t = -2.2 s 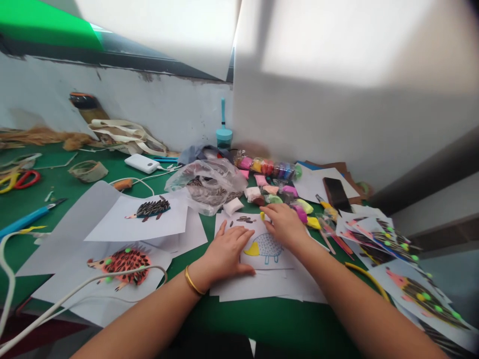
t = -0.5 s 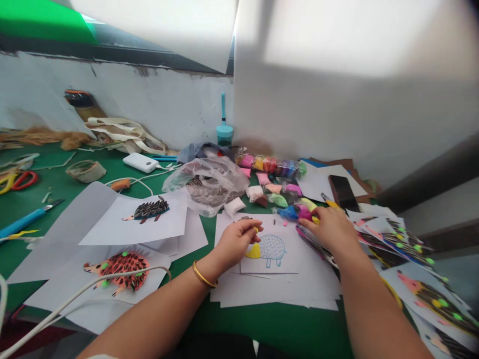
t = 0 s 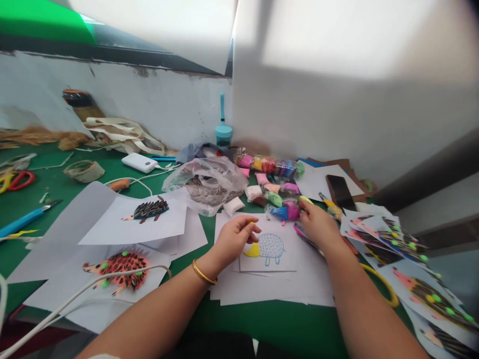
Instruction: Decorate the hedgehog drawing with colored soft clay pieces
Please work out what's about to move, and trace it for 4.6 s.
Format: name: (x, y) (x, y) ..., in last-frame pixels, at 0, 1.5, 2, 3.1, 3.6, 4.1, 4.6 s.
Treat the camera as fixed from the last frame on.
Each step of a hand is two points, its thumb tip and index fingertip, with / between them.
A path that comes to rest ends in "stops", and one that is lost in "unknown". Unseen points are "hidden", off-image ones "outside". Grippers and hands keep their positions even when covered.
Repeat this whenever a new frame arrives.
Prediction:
yellow clay packet: (304, 206) (266, 230) (267, 228) (268, 227) (268, 229) (267, 231) (264, 224)
left hand: (256, 224)/(259, 221) (260, 226)/(255, 234) (254, 227)/(258, 214) (258, 223)/(256, 220) (257, 227)/(258, 221) (260, 230)/(263, 231) (259, 227)/(253, 226)
right hand: (306, 212)/(301, 202) (274, 227)/(270, 228) (273, 225)/(270, 226) (274, 224)/(267, 224) (261, 234)/(265, 221) (259, 236)/(260, 223) (268, 228)/(267, 221)

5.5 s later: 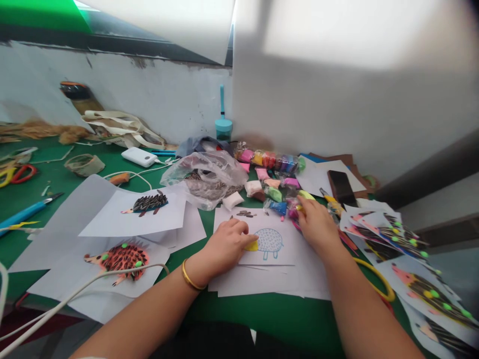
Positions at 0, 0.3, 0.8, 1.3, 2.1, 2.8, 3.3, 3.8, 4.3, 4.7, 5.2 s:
paper with blue hedgehog drawing: (267, 243) (267, 243) (266, 239) (266, 240) (266, 240) (264, 243) (261, 247) (257, 251) stops
black clay packet: hidden hidden hidden hidden hidden (297, 191) (284, 194) (263, 214) (260, 227) stops
left hand: (243, 243)/(258, 240) (242, 243)/(257, 241) (243, 241)/(258, 233) (249, 251)/(256, 226) (247, 255)/(253, 225) (249, 241)/(253, 230) (254, 240)/(256, 226) (262, 224)/(264, 213) (257, 223)/(257, 222) (255, 228)/(260, 222) (254, 225)/(255, 228)
right hand: (300, 210)/(298, 197) (300, 210)/(298, 197) (306, 210)/(303, 197) (301, 212)/(291, 201) (287, 214)/(284, 209) (292, 188)/(299, 191) (288, 186)/(286, 199) (267, 228)/(269, 211) (262, 233)/(257, 221) (262, 234)/(258, 223) (259, 234)/(254, 228)

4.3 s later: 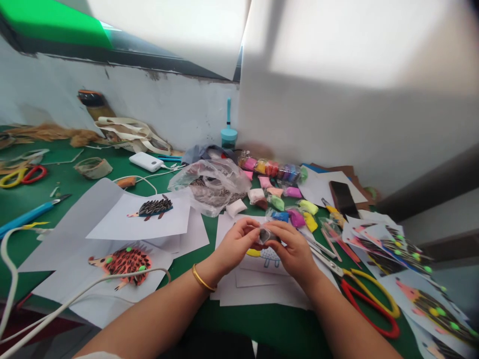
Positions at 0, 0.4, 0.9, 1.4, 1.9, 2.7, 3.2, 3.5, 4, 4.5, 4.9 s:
black clay packet: (264, 235) (266, 236) (264, 238) (269, 232) (272, 230) (271, 236) (271, 244) (270, 246) (266, 231) (278, 209) (266, 208)
left hand: (262, 230)/(261, 230) (259, 235)/(264, 230) (258, 232)/(259, 236) (250, 225)/(256, 223) (251, 235)/(267, 222) (265, 239)/(260, 231) (264, 240)/(263, 241) (264, 243)/(262, 247) (256, 228)/(253, 231) (257, 225)/(255, 224) (252, 219)/(250, 229)
right hand: (267, 241)/(261, 228) (266, 242)/(262, 231) (264, 242)/(258, 236) (268, 237)/(265, 229) (270, 236)/(266, 227) (262, 239)/(265, 224) (272, 235)/(266, 235) (271, 234)/(268, 240) (262, 243)/(266, 225) (283, 219)/(286, 203) (282, 225)/(280, 211)

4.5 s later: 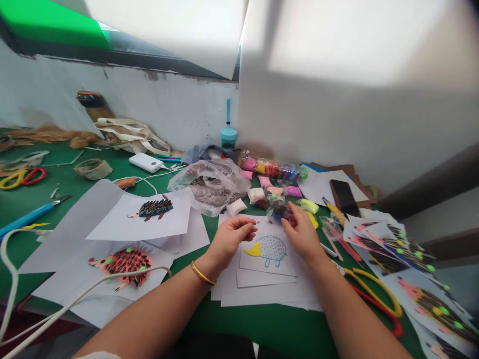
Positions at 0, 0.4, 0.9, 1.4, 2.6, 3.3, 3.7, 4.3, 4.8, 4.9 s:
black clay packet: (278, 208) (266, 207) stops
tiny black clay piece: (254, 225) hidden hidden hidden (262, 238) hidden hidden hidden hidden hidden
left hand: (258, 224)/(255, 224) (252, 219)/(250, 228) (256, 223)/(252, 231) (253, 220)/(253, 240) (264, 233)/(257, 241) (266, 238)/(260, 245) (269, 243)/(262, 249) (265, 237)/(262, 246) (261, 230)/(260, 241) (261, 229)/(259, 243)
right hand: (284, 218)/(286, 202) (282, 225)/(280, 210) (273, 237)/(266, 222) (270, 241)/(262, 227) (296, 234)/(290, 240) (307, 232)/(296, 243) (304, 233)/(295, 246) (275, 239)/(273, 240) (278, 244)/(281, 250) (279, 242)/(280, 250)

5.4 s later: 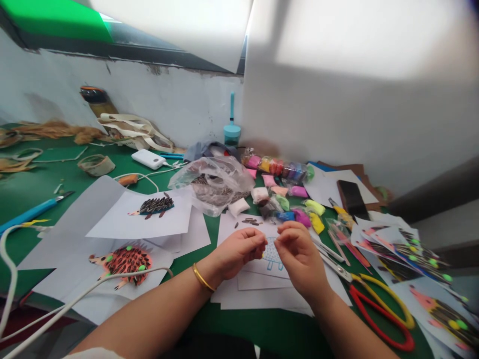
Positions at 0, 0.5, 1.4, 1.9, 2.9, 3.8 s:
paper with blue hedgehog drawing: (271, 258) (271, 258) (271, 258) (271, 258) (263, 261) (262, 261)
left hand: (267, 236)/(263, 245) (266, 236)/(262, 243) (265, 232)/(261, 245) (266, 233)/(264, 245) (252, 268)/(252, 244) (251, 268)/(252, 244)
right hand: (278, 242)/(279, 240) (279, 241)/(275, 239) (272, 244)/(268, 238) (270, 245)/(268, 241) (262, 248)/(259, 247) (268, 250)/(258, 250)

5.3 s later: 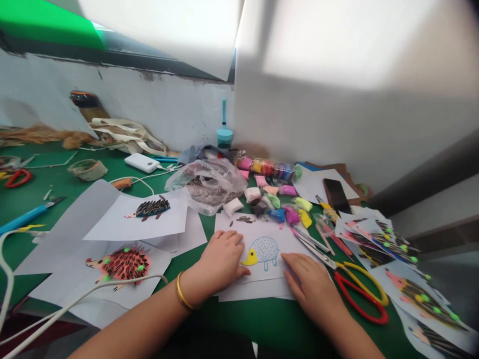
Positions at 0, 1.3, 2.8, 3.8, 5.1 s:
paper with blue hedgehog drawing: (262, 255) (249, 258) (240, 245) stops
pink sculpting tool: (299, 237) (295, 231) (286, 246) (285, 252) (283, 256)
left hand: (250, 274)/(246, 252) (241, 310)/(246, 284) (251, 295)/(246, 267) (255, 302)/(250, 281) (254, 301)/(252, 279)
right hand: (289, 272)/(280, 257) (301, 237)/(300, 235) (287, 243)/(289, 245) (291, 252)/(293, 257) (272, 254)/(273, 260)

